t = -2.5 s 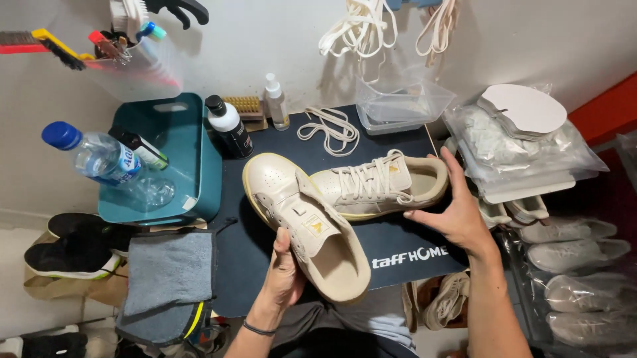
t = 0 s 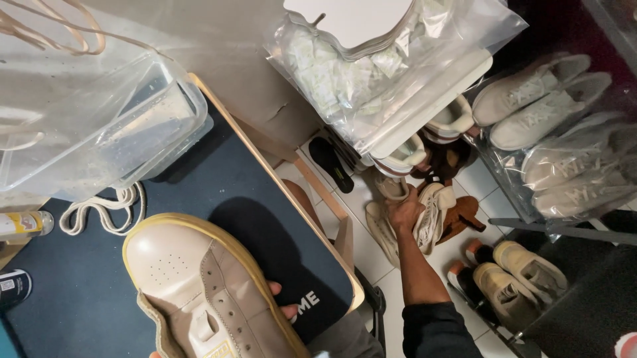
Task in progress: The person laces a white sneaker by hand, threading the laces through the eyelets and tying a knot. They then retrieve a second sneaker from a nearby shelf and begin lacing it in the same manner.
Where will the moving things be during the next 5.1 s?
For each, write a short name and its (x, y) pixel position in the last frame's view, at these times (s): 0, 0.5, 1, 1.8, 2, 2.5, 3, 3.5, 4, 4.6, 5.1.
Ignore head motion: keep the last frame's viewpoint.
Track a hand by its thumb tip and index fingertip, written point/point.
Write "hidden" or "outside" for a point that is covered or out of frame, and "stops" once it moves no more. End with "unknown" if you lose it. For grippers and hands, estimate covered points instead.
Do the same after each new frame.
cream sneaker, fully laced: (389, 183) (373, 170) (363, 174) hidden hidden hidden hidden hidden hidden hidden hidden
flat white shoelace: (105, 210) (105, 210) (105, 210) (105, 210) (105, 210) (105, 210) (105, 210) (101, 211) (176, 253) (152, 267) (127, 269)
right hand: (389, 198)/(406, 184) (379, 159)/(385, 161) (401, 188)/(389, 206) outside outside outside outside (95, 257)/(88, 247) (156, 303)/(160, 284) (82, 285)/(78, 289) (66, 312)/(57, 305)

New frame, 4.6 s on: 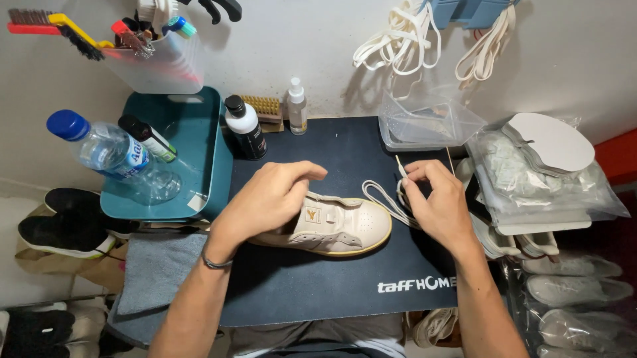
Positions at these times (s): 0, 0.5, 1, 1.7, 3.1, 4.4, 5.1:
flat white shoelace: (390, 199) (373, 190) (424, 214) (357, 195) (358, 192) stops
left hand: (299, 187)/(327, 176) (331, 212)/(331, 190) (334, 206)/(334, 197) (348, 194)/(344, 196) stops
right hand: (406, 181)/(408, 181) (384, 188)/(376, 181) (360, 184)/(354, 180) (361, 186)/(357, 192) (357, 185)/(359, 195) (358, 199)/(356, 193) (361, 199)/(355, 201)

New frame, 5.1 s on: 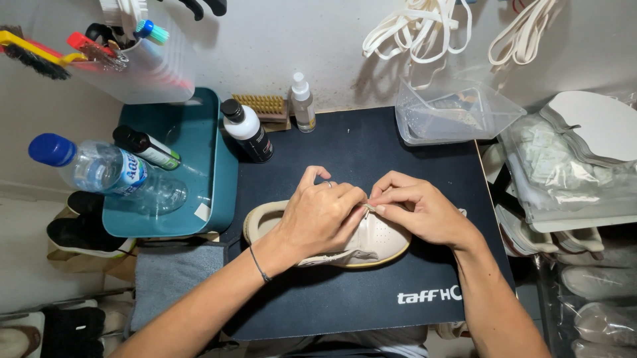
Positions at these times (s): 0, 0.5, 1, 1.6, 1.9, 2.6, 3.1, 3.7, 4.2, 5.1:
cream sneaker with yellow sole edge: (340, 242) (335, 250) (332, 246) (314, 241) (314, 241) (314, 241) (328, 237) (327, 229) (329, 230) (329, 238)
flat white shoelace: (369, 206) (363, 217) (352, 222) (311, 260) (311, 260) (311, 260) (311, 260) (454, 262) (470, 254) (376, 254)
left hand: (361, 209)/(358, 208) (373, 218)/(355, 215) (301, 209)/(289, 212) (159, 248)/(52, 239) (162, 235)/(80, 224) (185, 278)/(165, 269) (342, 234)/(342, 233) (372, 223)/(360, 225) (366, 224)/(357, 236) (298, 266)/(286, 275)
right hand: (375, 209)/(368, 211) (368, 220)/(359, 210) (380, 216)/(355, 210) (169, 220)/(180, 158) (155, 221)/(179, 158) (356, 190)/(339, 184) (389, 215)/(366, 193) (391, 212)/(372, 198) (378, 216)/(367, 206) (380, 211)/(370, 209)

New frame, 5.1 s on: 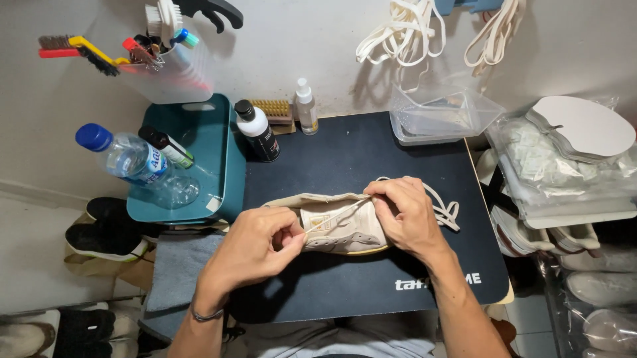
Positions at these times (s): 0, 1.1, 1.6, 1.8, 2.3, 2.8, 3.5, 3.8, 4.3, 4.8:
cream sneaker with yellow sole edge: (330, 225) (343, 215) (332, 214) (329, 214) (335, 215) (336, 217) (339, 220) (341, 217) (327, 220) (329, 219)
flat white shoelace: (363, 203) (451, 204) (363, 182) (357, 188) (365, 182) (361, 180) (372, 180) (367, 182) (351, 187) (366, 183)
left hand: (302, 240)/(291, 248) (355, 195)/(346, 203) (264, 214)/(255, 224) (282, 205)/(271, 211) (358, 192)/(348, 200) (326, 196)/(314, 206) (352, 198)/(344, 201) (334, 201)/(321, 208) (250, 211)/(242, 229) (290, 209)/(288, 198)
right hand: (376, 196)/(367, 194) (372, 184)/(366, 181) (372, 181)/(366, 177) (372, 181)/(364, 177) (372, 184)/(366, 172) (379, 178)/(372, 173) (365, 186)/(364, 179) (362, 190)/(364, 182) (362, 190)/(365, 184) (373, 186)/(368, 176)

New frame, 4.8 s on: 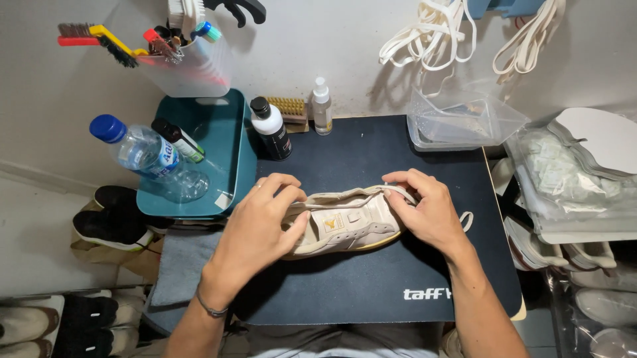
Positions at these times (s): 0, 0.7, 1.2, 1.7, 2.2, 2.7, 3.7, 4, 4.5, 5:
cream sneaker with yellow sole edge: (340, 224) (348, 225) (343, 226) (341, 228) (339, 228) (328, 232) (367, 236) (380, 234) (344, 220) (332, 211)
flat white shoelace: (383, 190) (388, 192) (382, 192) (373, 193) (373, 197) (329, 202) (361, 214) (361, 214) (411, 188) (390, 229)
left hand: (303, 212)/(301, 200) (361, 202)/(355, 207) (323, 218)/(313, 224) (301, 228)/(291, 237) (297, 218)/(287, 234) (277, 205)/(273, 232) (287, 230)/(289, 210) (364, 234)/(365, 209) (318, 209)/(325, 199) (301, 202)/(306, 193)
right hand: (388, 193)/(383, 182) (383, 196)/(382, 185) (381, 196)/(382, 186) (383, 195)/(382, 192) (392, 215)/(390, 212) (353, 201)/(348, 192) (419, 184)/(398, 176) (424, 203)/(420, 187) (436, 190)/(427, 189) (411, 252)/(396, 259)

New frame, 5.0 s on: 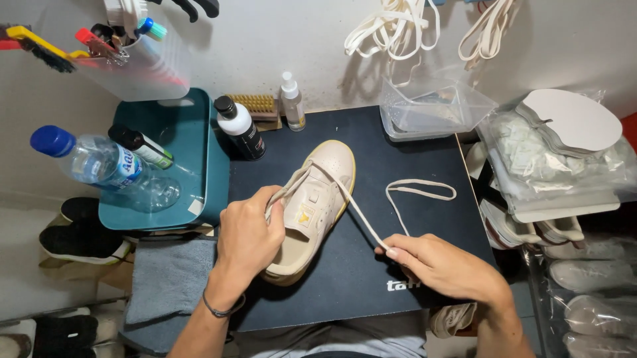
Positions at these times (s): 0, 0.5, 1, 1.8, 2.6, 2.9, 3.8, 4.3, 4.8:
cream sneaker with yellow sole edge: (310, 211) (308, 219) (312, 224) (317, 220) (317, 221) (320, 224) (316, 226) stops
flat white shoelace: (368, 225) (365, 227) (383, 226) (348, 171) (347, 175) (352, 178) (341, 177) (386, 197) (394, 200)
left hand: (277, 205)/(282, 195) (279, 204)/(290, 195) (303, 200)/(314, 190) (307, 213)/(304, 211) (322, 215)/(303, 216) (328, 196)/(318, 200) (329, 184)/(328, 175) (337, 196)/(333, 195) (346, 218)/(335, 224)
right hand: (391, 247)/(377, 255) (389, 191)/(375, 189) (333, 191)/(328, 171) (344, 170)/(335, 165) (344, 177)/(339, 173) (346, 178)/(343, 176) (347, 187)/(345, 185) (361, 216)/(361, 220) (360, 222)/(356, 225)

